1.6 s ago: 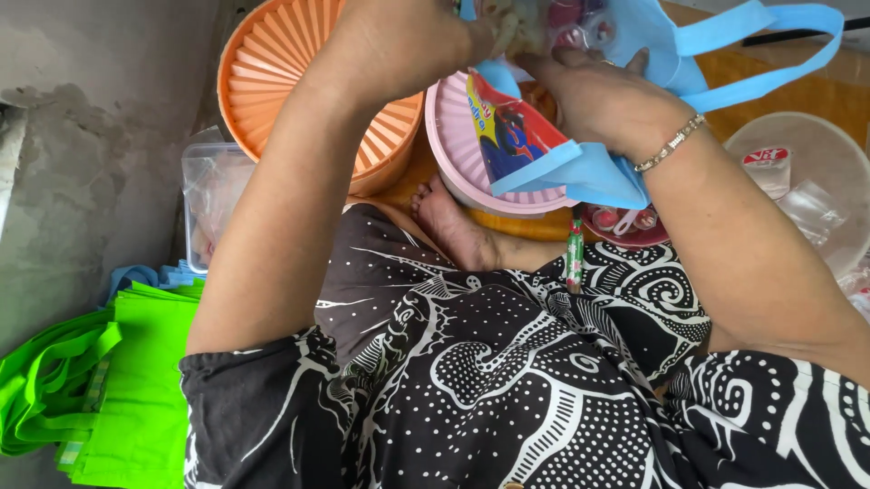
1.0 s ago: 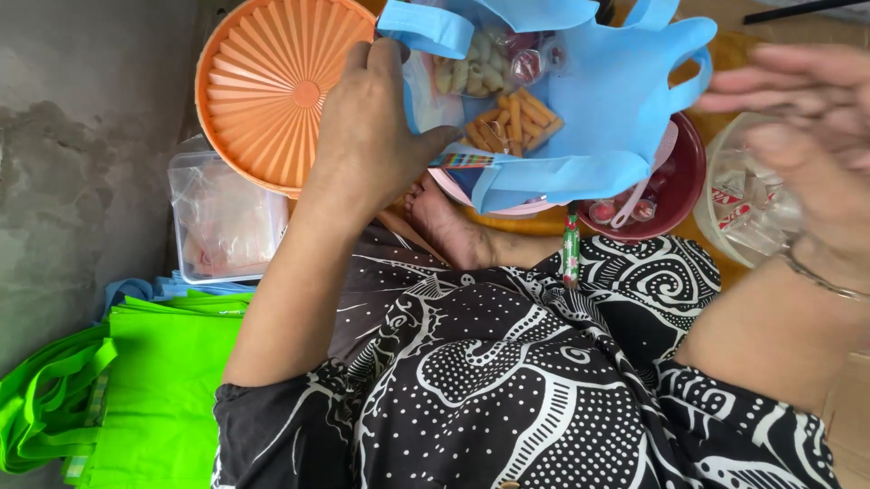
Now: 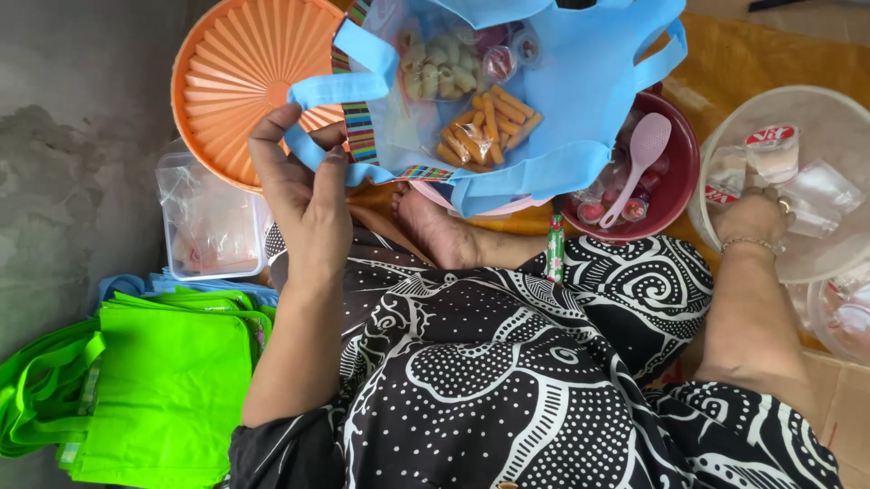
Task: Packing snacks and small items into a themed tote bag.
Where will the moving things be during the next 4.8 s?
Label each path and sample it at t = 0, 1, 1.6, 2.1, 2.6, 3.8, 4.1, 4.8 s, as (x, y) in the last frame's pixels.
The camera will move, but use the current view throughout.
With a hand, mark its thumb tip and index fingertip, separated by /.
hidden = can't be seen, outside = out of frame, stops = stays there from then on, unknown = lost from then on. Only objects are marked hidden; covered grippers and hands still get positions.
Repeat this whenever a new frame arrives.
blue Spider-Man tote bag: (510, 98) (506, 106) (494, 104) (510, 108) (494, 100) (489, 105) (467, 105) (483, 98)
sealed clear plastic water cup: (772, 204) (742, 178) (806, 189) (641, 158) (532, 152) (488, 144) stops
left hand: (339, 152)/(303, 120) (419, 191)/(383, 156) (429, 210)/(375, 122) (475, 230)/(416, 126) (488, 231)/(440, 135) (409, 161)/(284, 89) (317, 152)/(157, 91) (417, 135)/(318, 51)
right hand: (712, 205)/(747, 193) (721, 168)/(736, 190) (830, 188)/(800, 182) (651, 196)/(696, 82) (551, 174)/(561, 125) (621, 122)/(662, 80) (564, 111)/(606, 92) (568, 26)/(598, 57)

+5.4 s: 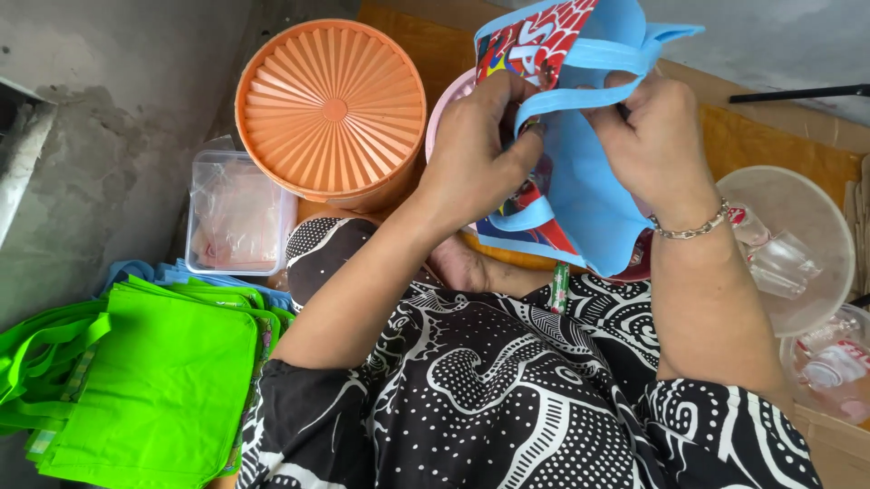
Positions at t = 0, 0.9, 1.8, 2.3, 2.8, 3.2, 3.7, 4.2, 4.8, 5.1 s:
blue Spider-Man tote bag: (564, 136) (527, 118) (544, 136) (546, 148) (570, 147) (562, 151) (558, 147) (544, 135) (532, 147) (529, 162)
left hand: (535, 133)/(535, 115) (507, 140)/(519, 158) (461, 197)/(453, 168) (467, 164)/(419, 73) (491, 123)/(484, 103) (485, 135)/(487, 117) (481, 123)/(481, 114) (461, 142)/(453, 140) (461, 179)/(445, 177) (449, 197)/(441, 188)
right hand: (584, 98)/(613, 131) (546, 110)/(596, 127) (606, 86)/(635, 116) (604, 113)/(576, 109) outside (685, 27)/(697, 4) (624, 186)/(626, 146) (627, 132)/(637, 106) (615, 152)/(617, 124) (619, 143)/(617, 110)

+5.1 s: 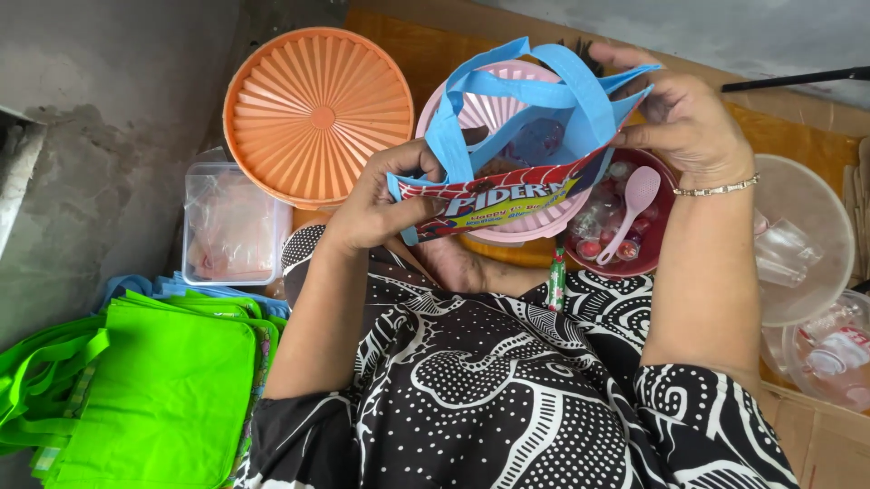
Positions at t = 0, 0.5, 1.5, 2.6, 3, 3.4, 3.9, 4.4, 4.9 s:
blue Spider-Man tote bag: (517, 163) (531, 149) (530, 151) (499, 134) (481, 140) (529, 120) (472, 162) (486, 155) (511, 157)
dark feather duster with green handle: (559, 258) (559, 258) (559, 258) (661, 149) (581, 120) (420, 145) (546, 133) (579, 139) (652, 134)
left hand: (436, 202)/(428, 193) (450, 151)/(436, 144) (476, 155)/(491, 145) (421, 128)/(445, 130) (411, 138)/(443, 147) (422, 140)/(439, 143) (442, 122)/(448, 92) (435, 50)/(429, 35) (425, 28)/outside
right hand: (606, 140)/(604, 107) (636, 83)/(663, 63) (596, 254)/(614, 263) (645, 258)/(632, 272) (614, 260)/(619, 271) (569, 304)/(575, 296) (593, 294)/(593, 289) (596, 298)/(595, 294) (621, 278)/(610, 288)

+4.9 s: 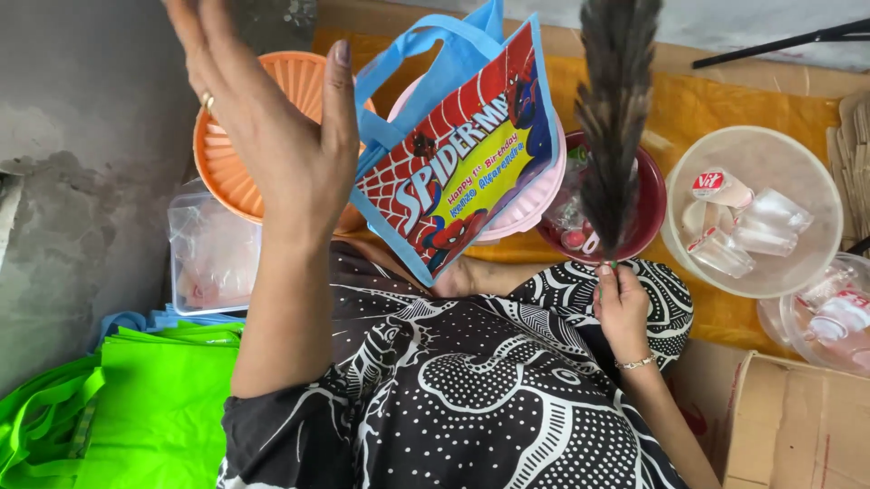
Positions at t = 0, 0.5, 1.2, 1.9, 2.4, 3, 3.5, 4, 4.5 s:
blue Spider-Man tote bag: (455, 163) (481, 160) (516, 157) (492, 105) (456, 93) (472, 104) (458, 92) (447, 78) (413, 110)
dark feather duster with green handle: (614, 122) (595, 131) (591, 145) (597, 131) (469, 161) (678, 132) (407, 113) (600, 129) (526, 117)
left hand: (351, 49)/(249, 1) (479, 136)/(433, 95) (498, 74)/(480, 99) (510, 208)/(439, 120) (492, 241)/(457, 149) (537, 250)/(435, 141) (513, 226)/(461, 152) (516, 170)/(454, 111) (357, 128)/(363, 123)
right hand: (603, 268)/(594, 278) (595, 271)/(585, 279) (590, 275)/(582, 276) (598, 269)/(585, 269) (544, 318)/(530, 310) (633, 284)/(611, 267) (544, 307)/(533, 297) (595, 290)/(572, 276) (571, 277)/(555, 272)

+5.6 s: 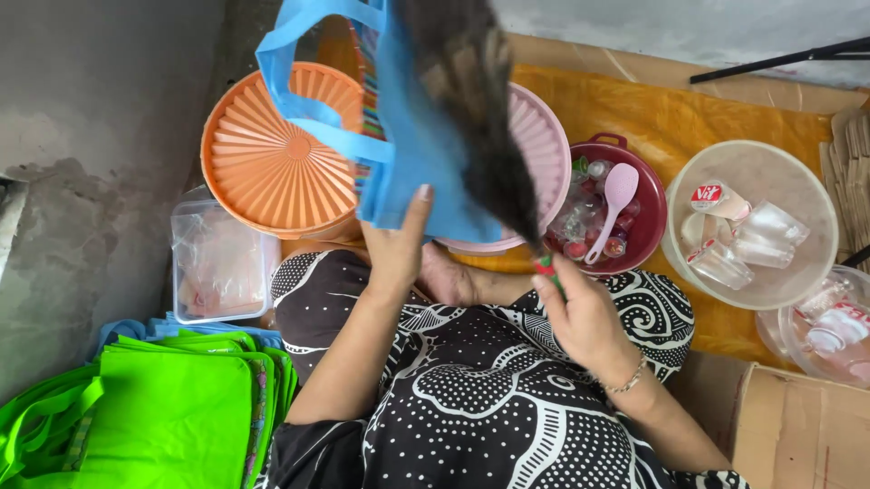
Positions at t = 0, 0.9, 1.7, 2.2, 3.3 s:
blue Spider-Man tote bag: (415, 136) (440, 126) (462, 131) (473, 138) (483, 132)
dark feather duster with green handle: (478, 129) (529, 124) (597, 182) (642, 144) (647, 134)
left hand: (415, 187)/(350, 153) (420, 181)/(428, 177) (379, 102)/(373, 81) (413, 116)/(397, 114) (428, 138)/(409, 115)
right hand: (533, 282)/(532, 263) (569, 270)/(565, 260) (640, 291)/(635, 299) (671, 290)/(674, 270) (611, 253)/(602, 255)

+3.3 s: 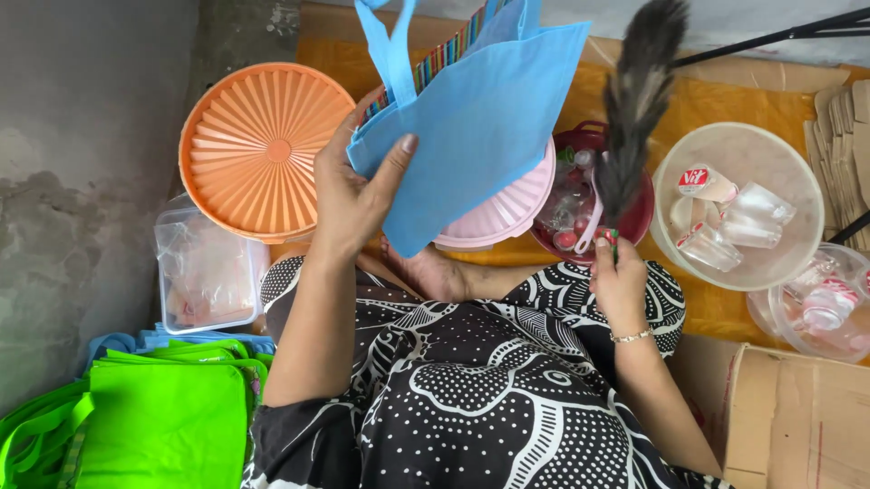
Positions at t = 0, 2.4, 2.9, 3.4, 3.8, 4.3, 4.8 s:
blue Spider-Man tote bag: (462, 129) (793, 337) outside (833, 452) (844, 405) (826, 398) (821, 399)
dark feather duster with green handle: (632, 122) hidden (552, 207) stops
left hand: (407, 137)/(386, 115) (713, 367)/(717, 303) (846, 459)/(846, 437) (779, 440)/(788, 423) (778, 400)/(793, 398) (765, 382)/(767, 368) (742, 381)/(756, 377)

